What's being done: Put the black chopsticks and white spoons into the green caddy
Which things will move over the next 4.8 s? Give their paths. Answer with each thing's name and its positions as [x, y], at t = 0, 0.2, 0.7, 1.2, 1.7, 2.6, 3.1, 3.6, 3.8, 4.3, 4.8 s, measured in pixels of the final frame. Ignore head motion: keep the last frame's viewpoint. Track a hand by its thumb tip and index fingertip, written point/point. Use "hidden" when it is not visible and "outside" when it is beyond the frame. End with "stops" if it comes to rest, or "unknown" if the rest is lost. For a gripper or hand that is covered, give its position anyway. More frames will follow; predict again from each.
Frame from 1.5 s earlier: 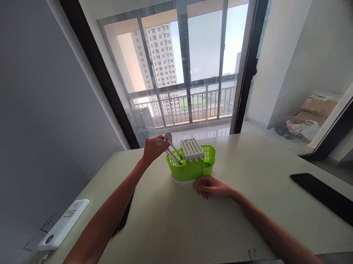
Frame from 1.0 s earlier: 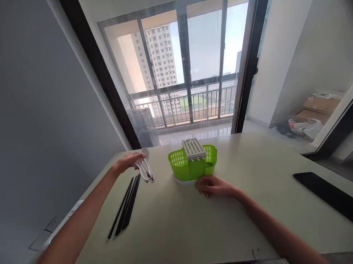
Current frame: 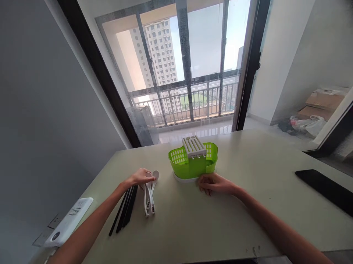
green utensil caddy: [193, 161] [193, 161] [193, 161] [193, 161] [169, 154] [139, 154] stops
left hand: [157, 178]/[150, 181] [157, 178]/[150, 181] [158, 170]/[150, 171] [211, 165]/[211, 145] [169, 151]/[171, 146] [196, 171]/[198, 161] [214, 179]/[219, 175] stops
right hand: [200, 186]/[202, 188] [200, 186]/[202, 188] [200, 185]/[202, 188] [199, 186]/[202, 189] [200, 186]/[201, 188] [200, 187]/[200, 189] [209, 192]/[204, 192] stops

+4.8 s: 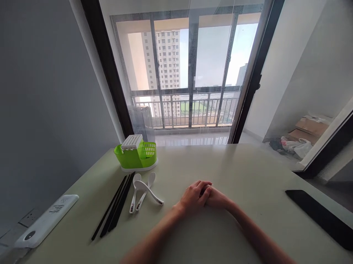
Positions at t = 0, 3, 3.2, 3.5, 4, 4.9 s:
bunch of black chopsticks: [116, 205] [116, 205] [116, 205] [116, 205] [118, 201] [120, 196]
left hand: [210, 189]/[215, 186] [208, 190]/[211, 185] [207, 196]/[209, 186] [168, 194]/[169, 181] unknown
right hand: [202, 202]/[196, 201] [198, 202]/[196, 201] [194, 199]/[196, 199] [193, 194]/[194, 198] stops

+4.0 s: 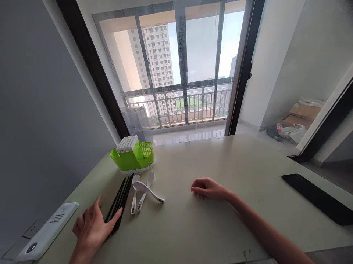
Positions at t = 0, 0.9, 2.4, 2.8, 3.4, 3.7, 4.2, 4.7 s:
bunch of black chopsticks: [117, 206] [119, 200] [110, 192] [130, 187] [180, 173] [186, 177] [190, 187] [189, 199]
right hand: [192, 190]/[193, 193] [193, 190]/[194, 193] [192, 189]/[193, 192] [191, 188]/[193, 191] [192, 188]/[192, 191] [191, 187]/[192, 190] [192, 185]/[192, 187] [199, 170]/[199, 174]

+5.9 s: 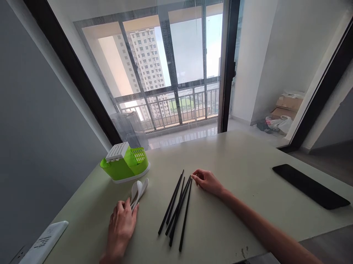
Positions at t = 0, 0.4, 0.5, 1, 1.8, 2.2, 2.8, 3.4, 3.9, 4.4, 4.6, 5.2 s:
green utensil caddy: [125, 164] [125, 164] [125, 164] [125, 164] [125, 164] [125, 164] [128, 162] [169, 153] [182, 151] stops
bunch of white spoons: [137, 195] [144, 190] [152, 186] [195, 181] [199, 188] [202, 196] stops
left hand: [134, 205]/[130, 203] [140, 203]/[142, 201] [146, 200]/[149, 194] [184, 197]/[190, 186] [195, 204]/[196, 191] [171, 166]/[165, 157] [130, 150]/[124, 146] [181, 144]/[173, 139] [192, 148]/[188, 139] [154, 169]/[151, 164] [149, 174]/[145, 171] [160, 181]/[161, 180]
right hand: [192, 176]/[193, 180] [191, 176]/[192, 180] [191, 176]/[192, 180] [195, 166]/[189, 170] [193, 173]/[191, 174] [194, 167]/[193, 171] [208, 157]/[205, 164] [206, 158]/[204, 165] [205, 159]/[203, 166] stops

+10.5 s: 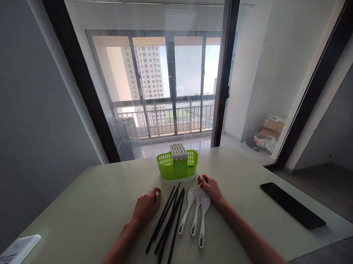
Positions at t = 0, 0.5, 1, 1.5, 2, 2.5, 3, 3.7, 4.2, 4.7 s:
pair of black chopsticks: hidden [161, 219] [161, 210] [160, 202] [155, 197] [162, 191] [154, 182] [159, 185] [170, 188] [179, 192]
left hand: [159, 194]/[160, 195] [169, 206]/[162, 207] [165, 204]/[163, 203] [165, 200]/[164, 200] [160, 196]/[160, 197] [164, 192]/[165, 192] [157, 183]/[156, 184] [161, 186]/[160, 187] [169, 194]/[169, 194] [172, 199]/[175, 198]
right hand: [199, 175]/[198, 182] [199, 176]/[198, 182] [199, 176]/[198, 182] [199, 176]/[198, 182] [199, 176]/[198, 183] [199, 176]/[198, 183] [199, 176]/[198, 182] [199, 176]/[198, 183] [195, 179]/[195, 184] [190, 190]/[184, 182]

